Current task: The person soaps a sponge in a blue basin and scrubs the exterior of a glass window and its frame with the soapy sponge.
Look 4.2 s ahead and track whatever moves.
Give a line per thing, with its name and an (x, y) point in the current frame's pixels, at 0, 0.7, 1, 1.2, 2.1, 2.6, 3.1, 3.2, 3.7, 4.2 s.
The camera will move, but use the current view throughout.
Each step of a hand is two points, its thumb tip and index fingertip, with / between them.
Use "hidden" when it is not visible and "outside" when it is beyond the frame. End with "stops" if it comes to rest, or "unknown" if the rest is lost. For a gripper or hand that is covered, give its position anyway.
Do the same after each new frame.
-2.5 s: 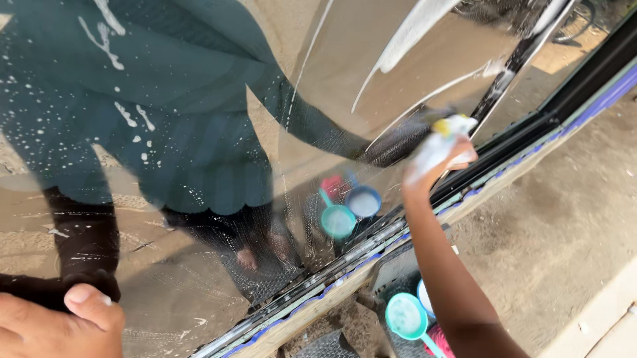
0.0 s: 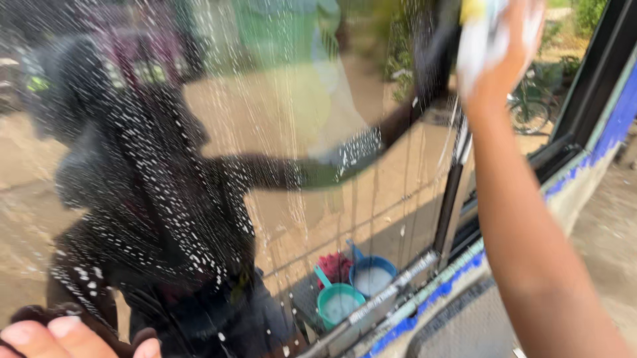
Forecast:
soapy yellow and green sponge: (481, 18) outside outside outside (312, 109) (386, 76) (429, 131) (447, 138) (311, 172) (163, 283)
left hand: (154, 337)/(71, 306) (215, 153)/(141, 61) (227, 158)/(157, 71) (227, 158)/(158, 71) (238, 185)/(184, 108) (236, 219)/(237, 152) (268, 212)/(273, 155) (294, 211)/(300, 155) (260, 246)/(278, 189) outside/(162, 316)
right hand: (470, 56)/(481, 43) (394, 3)/outside outside (397, 10)/outside (338, 128)/(352, 100) (380, 97)/(399, 88) (422, 147)/(438, 134) (435, 147)/(451, 139) (304, 214)/(310, 188) (196, 324)/(176, 311)

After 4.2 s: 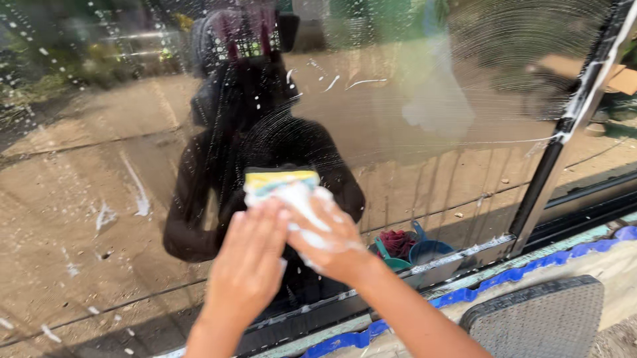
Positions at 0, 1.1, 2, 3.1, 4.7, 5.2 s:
soapy yellow and green sponge: (282, 190) (294, 255) (233, 146) (117, 59) (328, 184) (326, 183)
left hand: (276, 248)/(282, 211) (289, 304)/(285, 266) (223, 200)/(215, 174) (129, 94)/(85, 27) (312, 229)/(309, 196) (318, 229)/(305, 193)
right hand: (297, 233)/(285, 217) (312, 283)/(291, 270) (259, 198)/(223, 178) (168, 93)/(97, 44) (341, 226)/(323, 203) (345, 220)/(325, 205)

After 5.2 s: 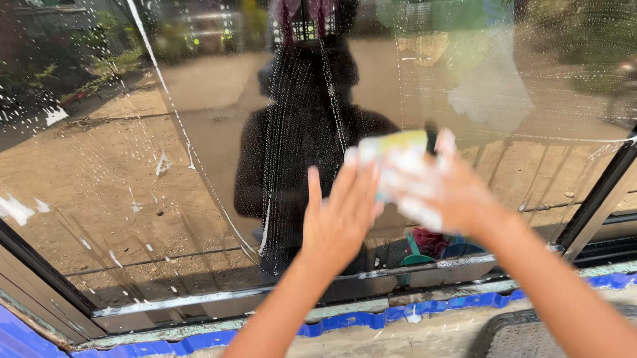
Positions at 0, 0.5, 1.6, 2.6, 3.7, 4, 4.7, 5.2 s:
soapy yellow and green sponge: (393, 159) (411, 16) (500, 9) (574, 70) (521, 226) outside outside (616, 163)
right hand: (405, 201)/(387, 182) (422, 61)/(418, 20) (490, 82)/(514, 7) (516, 160)/(540, 104) (504, 274)/(504, 230) (580, 145)/(608, 82) (619, 120)/outside (548, 230)/(600, 174)

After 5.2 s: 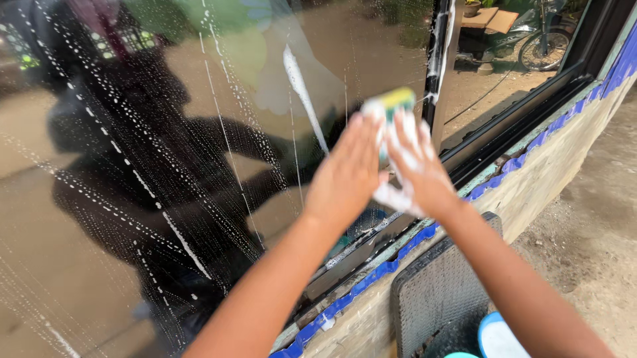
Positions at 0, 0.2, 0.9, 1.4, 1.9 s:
soapy yellow and green sponge: (390, 116) (395, 193) (406, 14) (422, 113) (418, 179)
left hand: (384, 178)/(374, 128) (382, 241)/(383, 202) (400, 58)/(384, 19) (400, 160)/(397, 130) (408, 221)/(401, 185)
right hand: (374, 185)/(387, 128) (381, 247)/(392, 201) (395, 74)/(407, 9) (397, 176)/(416, 118) (401, 222)/(412, 179)

